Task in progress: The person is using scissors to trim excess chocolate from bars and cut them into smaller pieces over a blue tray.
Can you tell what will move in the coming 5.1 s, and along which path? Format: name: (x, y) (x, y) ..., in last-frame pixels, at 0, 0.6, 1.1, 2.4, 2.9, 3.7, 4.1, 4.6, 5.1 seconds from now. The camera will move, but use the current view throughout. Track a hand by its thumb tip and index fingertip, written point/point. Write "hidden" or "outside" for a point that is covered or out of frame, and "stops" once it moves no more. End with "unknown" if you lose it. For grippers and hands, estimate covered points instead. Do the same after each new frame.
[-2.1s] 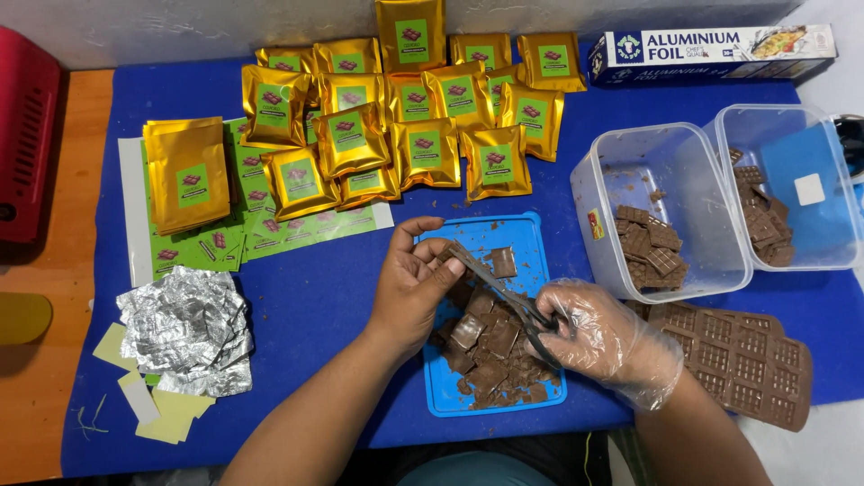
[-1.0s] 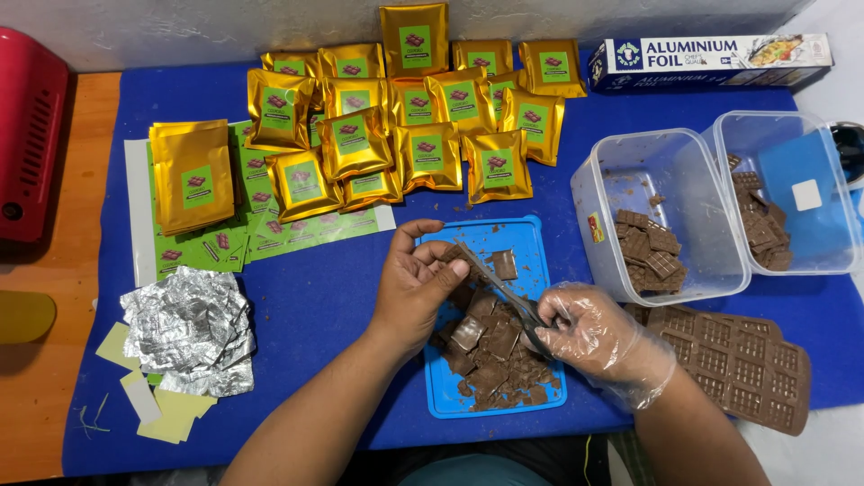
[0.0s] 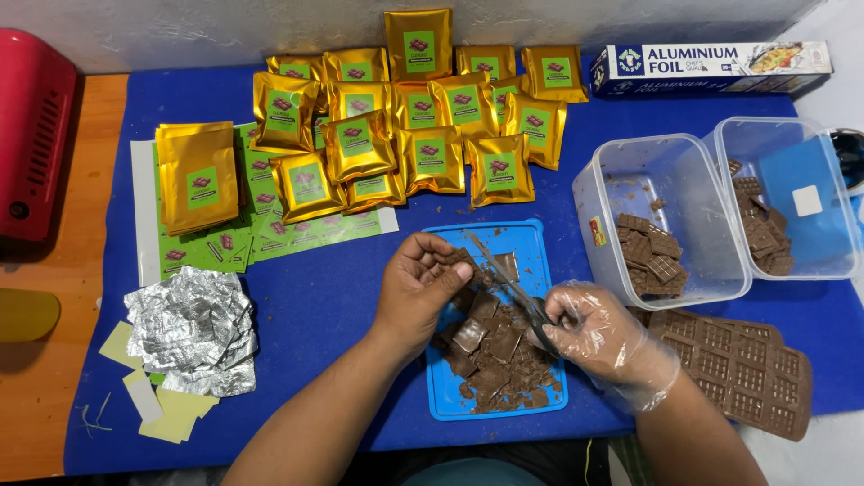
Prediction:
black-handled scissors: (522, 300) (516, 301) (517, 301) (530, 287) (543, 339) (545, 348) (547, 353) (547, 353) (555, 342)
small chocolate bar: (459, 262) (453, 258) (453, 258) (455, 253) (455, 256) (493, 301) (674, 263) hidden hidden
left hand: (467, 267)/(448, 249) (462, 264)/(448, 230) (463, 265)/(444, 232) (469, 257)/(459, 230) (440, 253)/(443, 226) (499, 326)/(505, 314) (441, 282)/(450, 262) (442, 314)/(454, 297) (458, 299)/(460, 290)
right hand: (540, 328)/(556, 329) (532, 341)/(552, 334) (535, 339)/(552, 334) (531, 318)/(549, 317) (557, 373)/(588, 353) (507, 333)/(509, 305) (667, 267)/(675, 253) (597, 384)/(611, 361) (576, 373)/(593, 350)

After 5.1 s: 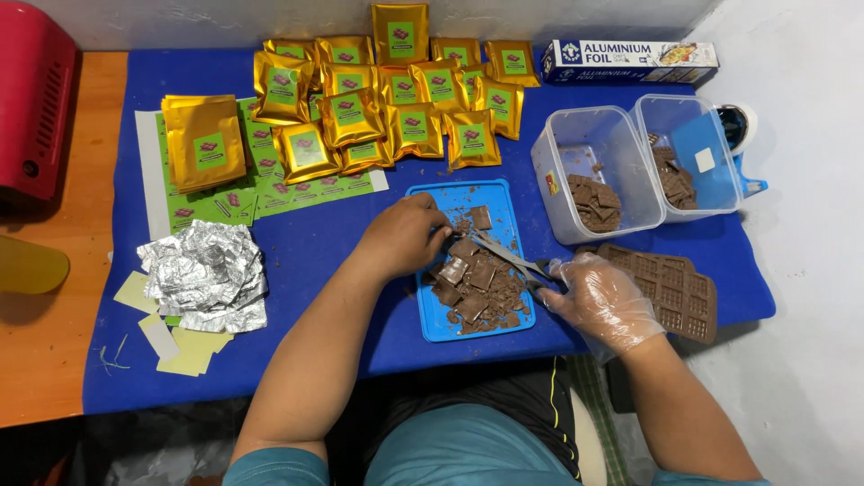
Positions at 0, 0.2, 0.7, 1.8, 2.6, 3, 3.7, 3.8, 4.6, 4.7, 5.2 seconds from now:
black-handled scissors: (524, 266) (523, 267) (523, 256) (489, 238) stops
small chocolate bar: hidden (455, 222) (454, 205) (443, 203) stops
left hand: (445, 231)/(445, 228) (447, 214)/(451, 219) (453, 209)/(462, 203) (443, 198)/(439, 209) (442, 196)/(439, 207) (443, 195)/(440, 205) (444, 197)/(440, 206) (443, 198)/(440, 205) (445, 198)/(443, 206) stops
right hand: (541, 290)/(553, 274) (534, 292)/(553, 280) (539, 271)/(528, 281) (502, 268)/(519, 266) (498, 260)/(516, 266) (493, 263)/(519, 264) stops

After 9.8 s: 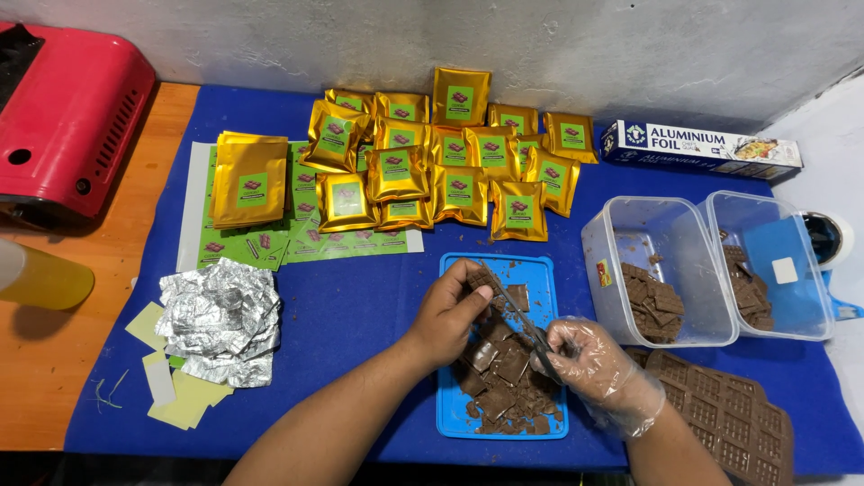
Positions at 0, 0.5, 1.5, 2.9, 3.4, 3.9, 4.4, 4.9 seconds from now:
black-handled scissors: (528, 327) (529, 326) (534, 327) (539, 321) (517, 312) (520, 316) (522, 332) (517, 343)
small chocolate bar: (481, 281) (485, 286) (480, 280) (459, 267) (471, 279) (507, 287) (507, 281) (522, 302)
left hand: (488, 290)/(485, 291) (493, 294)/(488, 296) (487, 289)/(483, 292) (466, 274)/(464, 275) (477, 283)/(478, 282) (525, 300)/(501, 265) (502, 279)/(505, 259) (512, 301)/(521, 282)
right hand: (532, 354)/(566, 361) (533, 355)/(565, 360) (534, 353)/(564, 361) (540, 345)/(573, 353) (534, 347)/(556, 349) (534, 347)/(554, 348) (544, 364)/(569, 360) (541, 328)/(543, 320)

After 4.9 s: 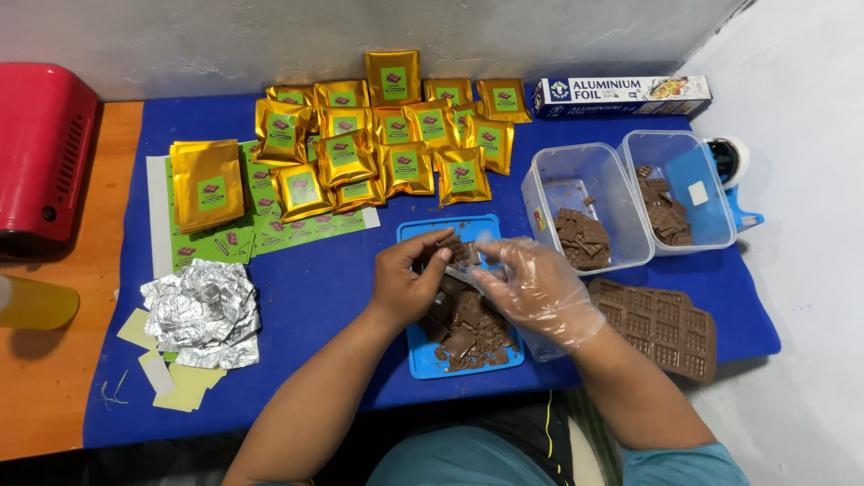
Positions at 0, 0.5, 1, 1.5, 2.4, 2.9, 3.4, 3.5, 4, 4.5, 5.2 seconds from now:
black-handled scissors: (463, 277) (463, 277) (463, 277) (463, 277) (479, 290) (502, 278) (503, 299) (498, 299) (490, 304) stops
small chocolate bar: (456, 248) (573, 224) hidden hidden hidden hidden hidden hidden hidden hidden hidden
small chocolate bar: (468, 251) (468, 251) (467, 246) (465, 242) (444, 238) (430, 232) (449, 244) (452, 246) (458, 250) stops
left hand: (448, 248)/(453, 231) (430, 247)/(429, 217) (425, 246)/(427, 228) (441, 256)/(446, 240) (434, 248)/(440, 234) (425, 234)/(429, 235) (446, 257)/(454, 241) (444, 258)/(455, 237) (450, 257)/(444, 243) stops
right hand: (474, 267)/(479, 261) (569, 233)/(575, 212) (465, 266)/(476, 261) (451, 256)/(460, 244) (491, 312)/(504, 301) (510, 301)/(510, 299) (491, 334)/(502, 330) (489, 338)/(501, 333) (489, 333)/(497, 336) (489, 324)/(508, 337) (481, 323)/(500, 336)

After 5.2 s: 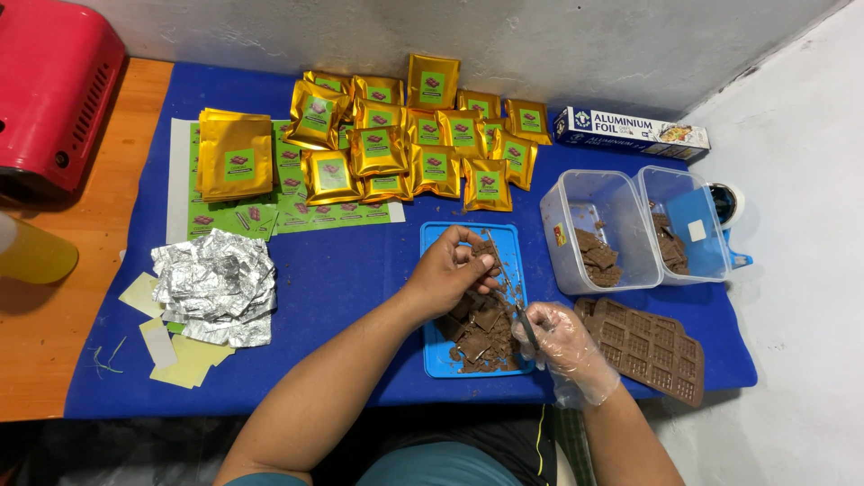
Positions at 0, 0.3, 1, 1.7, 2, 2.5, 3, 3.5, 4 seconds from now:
left hand: (489, 258)/(482, 244) (486, 257)/(486, 240) (478, 250)/(482, 227) (476, 248)/(478, 229) (479, 248)/(473, 230) (478, 246)/(483, 223) (478, 249)/(478, 215) (481, 254)/(477, 222) (487, 260)/(480, 226)

